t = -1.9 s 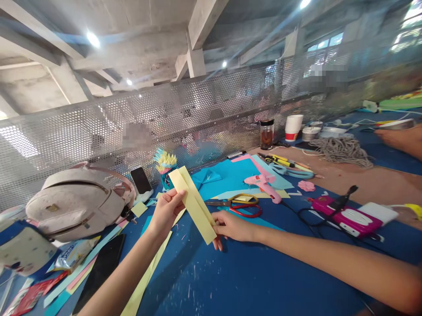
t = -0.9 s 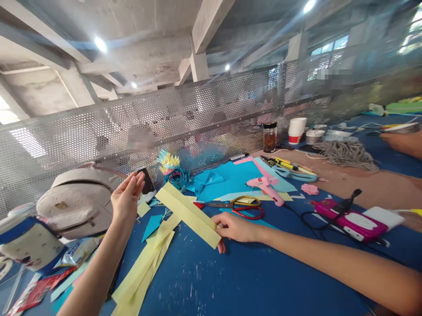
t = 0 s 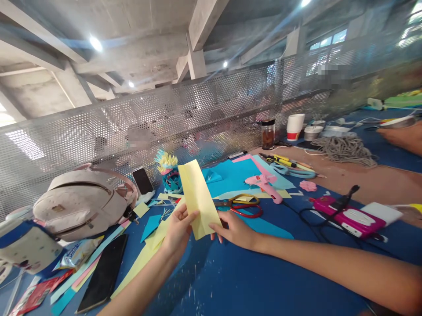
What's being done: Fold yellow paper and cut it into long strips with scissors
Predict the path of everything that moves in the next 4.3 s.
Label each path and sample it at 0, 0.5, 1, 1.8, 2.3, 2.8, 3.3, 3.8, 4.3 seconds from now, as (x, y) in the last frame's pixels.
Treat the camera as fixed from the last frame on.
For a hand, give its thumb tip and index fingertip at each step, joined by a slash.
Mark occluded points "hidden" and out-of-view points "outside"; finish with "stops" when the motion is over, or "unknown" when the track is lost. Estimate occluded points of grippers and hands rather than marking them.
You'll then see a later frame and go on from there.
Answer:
creased yellow paper sheet: (199, 199) (201, 244) (206, 270) (187, 244) (198, 293) (199, 289) (203, 283) (199, 284) (200, 285)
left hand: (202, 209)/(201, 202) (196, 218)/(192, 212) (203, 226)/(201, 224) (184, 235)/(184, 239) (189, 314)/(197, 310) unknown
right hand: (206, 227)/(208, 229) (205, 235)/(204, 240) (201, 222)/(208, 229) (203, 222)/(202, 223) (232, 273)/(238, 283) (230, 267)/(239, 279) (227, 260)/(230, 267) (218, 309)/(200, 279) outside/(201, 281)

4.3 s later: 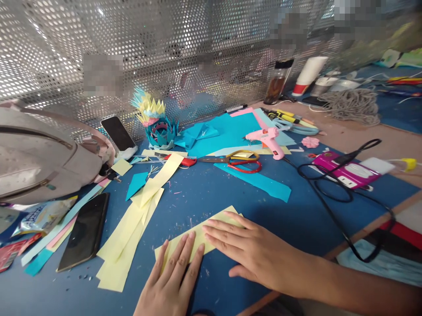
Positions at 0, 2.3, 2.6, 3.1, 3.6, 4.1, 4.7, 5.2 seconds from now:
creased yellow paper sheet: (199, 237) (199, 241) (199, 241) (196, 243) (204, 217) (213, 234) (209, 241) (210, 239)
right hand: (227, 275)/(204, 238) (246, 255)/(225, 226) (256, 235)/(236, 215) (224, 210)/(223, 210) (200, 178)/(197, 171) (202, 189)/(195, 181) (195, 193)/(196, 197) (195, 192)/(197, 199)

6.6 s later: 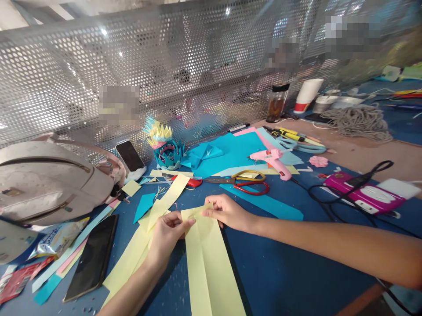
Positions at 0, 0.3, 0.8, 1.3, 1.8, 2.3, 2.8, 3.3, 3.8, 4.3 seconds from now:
creased yellow paper sheet: (210, 262) (212, 263) (215, 264) (211, 264) (212, 269) (211, 262) (208, 254) (183, 194) (209, 268) (213, 273)
left hand: (196, 217)/(190, 224) (196, 216)/(186, 226) (195, 217)/(186, 228) (197, 218)/(191, 223) (198, 219)/(193, 225) (197, 220)/(189, 227) (197, 218)/(196, 215) (158, 195)/(157, 190) (199, 228)/(196, 222) (200, 223)/(196, 228)
right hand: (198, 217)/(210, 215) (199, 216)/(207, 218) (200, 216)/(209, 218) (199, 216)/(205, 220) (198, 220)/(206, 221) (198, 221)/(209, 219) (199, 218)/(199, 213) (208, 201)/(203, 194) (198, 216)/(201, 219) (197, 222)/(203, 228)

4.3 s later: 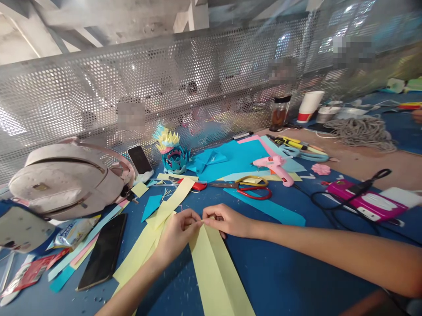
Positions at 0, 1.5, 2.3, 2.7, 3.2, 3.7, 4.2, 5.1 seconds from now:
creased yellow paper sheet: (216, 269) (212, 260) (215, 253) (216, 248) (215, 248) (204, 234) (206, 235) (174, 253)
left hand: (205, 221)/(201, 226) (203, 221)/(195, 226) (200, 218)/(197, 219) (198, 215)/(196, 214) (201, 218)/(199, 216) (197, 214)/(196, 215) (195, 215)/(191, 209) (184, 238)/(189, 232)
right hand: (202, 221)/(207, 227) (202, 215)/(211, 218) (202, 216)/(203, 216) (202, 213)/(208, 216) (203, 213)/(206, 214) (203, 220)/(198, 215) (205, 218)/(217, 226) (253, 193)/(248, 190)

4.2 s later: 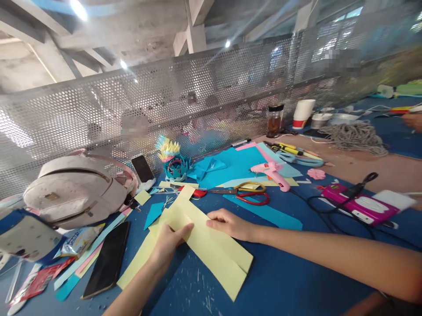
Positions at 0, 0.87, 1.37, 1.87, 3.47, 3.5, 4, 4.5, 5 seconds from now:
creased yellow paper sheet: (206, 241) (175, 258) (180, 261) (180, 261) (148, 182) (147, 183) (163, 184) (164, 184) (160, 184)
red and yellow handled scissors: (240, 192) (240, 192) (239, 193) (197, 233) (222, 236) (220, 234) (213, 221) stops
left hand: (194, 221)/(191, 215) (184, 242)/(189, 237) (159, 280)/(162, 275) (143, 281)/(147, 262) (160, 188)/(158, 205) (161, 188)/(159, 205) (171, 187)/(169, 210) (173, 184)/(170, 211) (170, 183)/(170, 208)
right hand: (204, 223)/(216, 230) (249, 199)/(245, 195) (257, 194)/(255, 195) (199, 245)/(208, 241) (217, 243)/(229, 253) (215, 241)/(227, 251) (212, 226)/(216, 242) (209, 222)/(215, 242) (211, 224)/(216, 243)

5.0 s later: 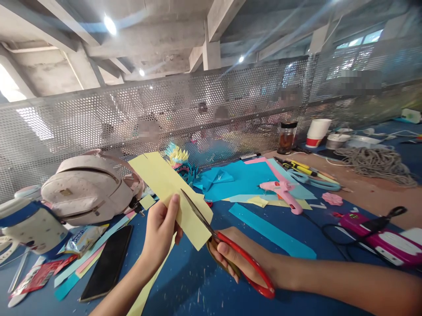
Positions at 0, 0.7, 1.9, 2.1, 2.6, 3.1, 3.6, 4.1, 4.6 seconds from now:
creased yellow paper sheet: (171, 195) (174, 196) (160, 190) (148, 191) (175, 256) (207, 276) (211, 260) (216, 275) (216, 273)
red and yellow handled scissors: (219, 240) (218, 240) (240, 251) (243, 253) (246, 249) (255, 237) stops
left hand: (181, 195)/(178, 220) (182, 195)/(177, 222) (170, 192)/(172, 216) (157, 197)/(157, 217) (186, 229)/(182, 225) (205, 227)/(210, 227) (213, 243)/(208, 236) (217, 254)/(215, 251) (214, 249)/(213, 253)

